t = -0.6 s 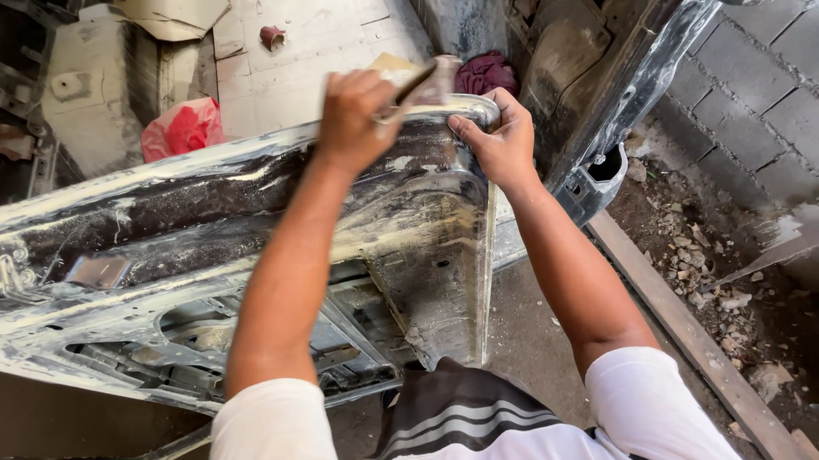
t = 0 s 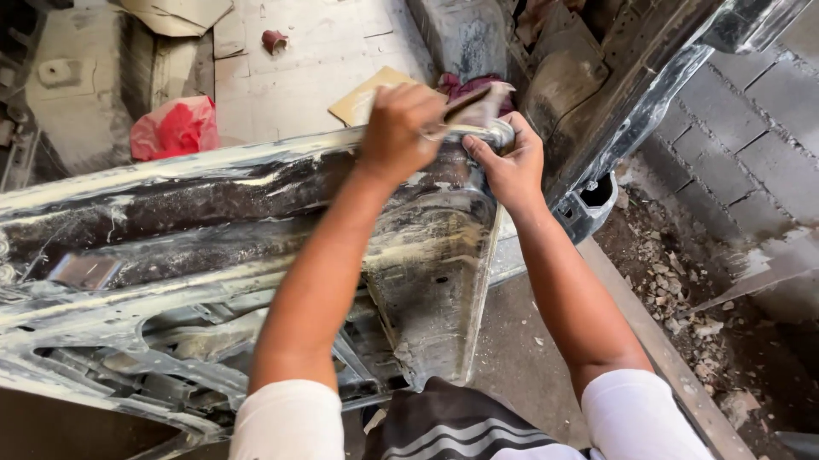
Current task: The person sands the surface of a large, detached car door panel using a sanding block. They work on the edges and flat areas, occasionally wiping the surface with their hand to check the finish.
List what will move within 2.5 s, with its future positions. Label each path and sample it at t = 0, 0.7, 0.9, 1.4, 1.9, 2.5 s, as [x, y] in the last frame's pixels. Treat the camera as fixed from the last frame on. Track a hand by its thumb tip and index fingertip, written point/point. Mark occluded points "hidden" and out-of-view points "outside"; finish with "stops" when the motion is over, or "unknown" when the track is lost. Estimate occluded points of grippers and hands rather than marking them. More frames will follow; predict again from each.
sanding block with reddish sandpaper: [466, 106] [430, 100] [429, 93] [283, 104] [288, 104] [294, 102]
left hand: [435, 115]/[425, 126] [417, 108]/[407, 119] [396, 113]/[400, 112] [306, 115]/[289, 111] [307, 118]/[294, 116] [311, 117]/[297, 117]
right hand: [465, 136]/[481, 130] [466, 132]/[485, 130] [466, 131]/[484, 127] [345, 182]/[348, 134] [339, 185]/[368, 120] [469, 146]/[505, 128]

